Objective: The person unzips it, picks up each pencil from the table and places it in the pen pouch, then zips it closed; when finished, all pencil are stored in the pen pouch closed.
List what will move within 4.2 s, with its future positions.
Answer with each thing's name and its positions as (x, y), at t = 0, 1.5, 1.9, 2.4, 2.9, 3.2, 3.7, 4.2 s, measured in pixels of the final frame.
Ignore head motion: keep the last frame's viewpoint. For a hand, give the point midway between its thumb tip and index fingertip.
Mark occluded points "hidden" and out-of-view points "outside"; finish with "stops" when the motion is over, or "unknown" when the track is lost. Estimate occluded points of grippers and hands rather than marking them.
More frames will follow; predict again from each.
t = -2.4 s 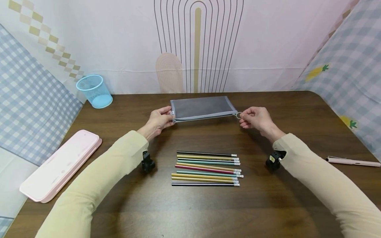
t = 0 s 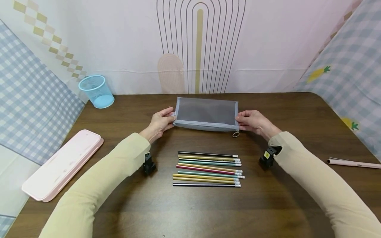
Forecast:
gray mesh zipper pouch: (207, 114) (203, 113) (203, 111) (208, 115) (220, 115) (223, 115) stops
black pencil: (208, 154) (208, 154) (208, 154) (208, 154) (208, 154) (208, 154) (200, 150) (196, 124)
left hand: (176, 113) (203, 119) (205, 119) (205, 124) (207, 142) (206, 152) (198, 150) (197, 126)
right hand: (237, 118) (234, 114) (215, 121) (222, 116) (229, 116) stops

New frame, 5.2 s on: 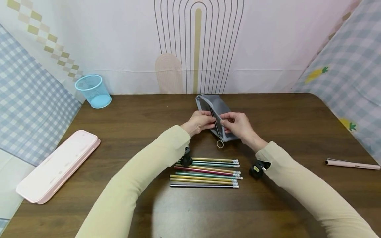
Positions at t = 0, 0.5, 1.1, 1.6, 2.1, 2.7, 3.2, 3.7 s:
yellow pencil: (208, 159) (208, 159) (208, 159) (206, 159) (204, 158) (198, 124) (212, 119) hidden
left hand: (215, 116) (218, 116) (204, 155) (201, 158) (197, 157) (199, 126) (213, 117) (215, 122)

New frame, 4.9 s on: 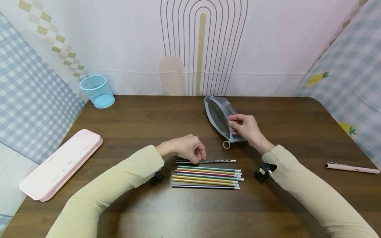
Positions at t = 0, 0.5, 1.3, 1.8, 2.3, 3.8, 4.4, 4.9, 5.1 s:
black and silver pencil: (205, 161) (195, 138) (218, 120) hidden hidden hidden hidden hidden hidden
teal pencil: (210, 168) (210, 168) (210, 168) (210, 168) (210, 168) (213, 121) hidden hidden hidden
left hand: (201, 161) (194, 140) (217, 117) (215, 150) (206, 166) (214, 119) (220, 120) (208, 164) (206, 167)

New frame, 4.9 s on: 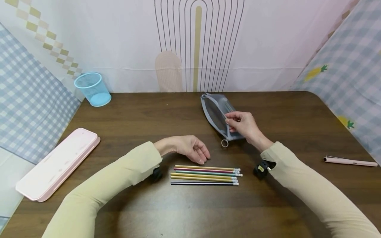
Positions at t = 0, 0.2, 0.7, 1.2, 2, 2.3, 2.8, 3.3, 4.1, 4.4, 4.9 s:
yellow pencil: (208, 168) (208, 168) (208, 166) (209, 164) (203, 123) (212, 117) (220, 117) hidden hidden hidden hidden
left hand: (207, 161) (205, 164) (204, 165) (203, 163) (205, 123) (213, 115) (219, 115) (213, 150) (206, 167) stops

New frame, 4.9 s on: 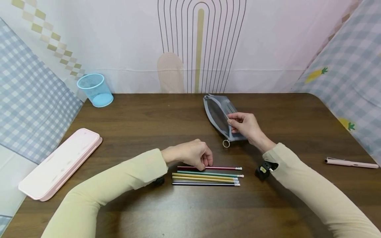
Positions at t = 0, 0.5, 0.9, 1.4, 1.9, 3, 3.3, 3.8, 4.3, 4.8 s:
red pencil: (210, 168) (203, 152) (200, 131) (216, 121) (222, 121) hidden hidden hidden hidden hidden
teal pencil: (211, 174) (211, 174) (211, 174) (211, 174) (211, 174) (211, 174) (211, 174) (211, 171) (212, 170) (201, 150)
left hand: (206, 167) (200, 153) (202, 132) (217, 116) (222, 115) (209, 170) (208, 172) (207, 170) (207, 169) (198, 152)

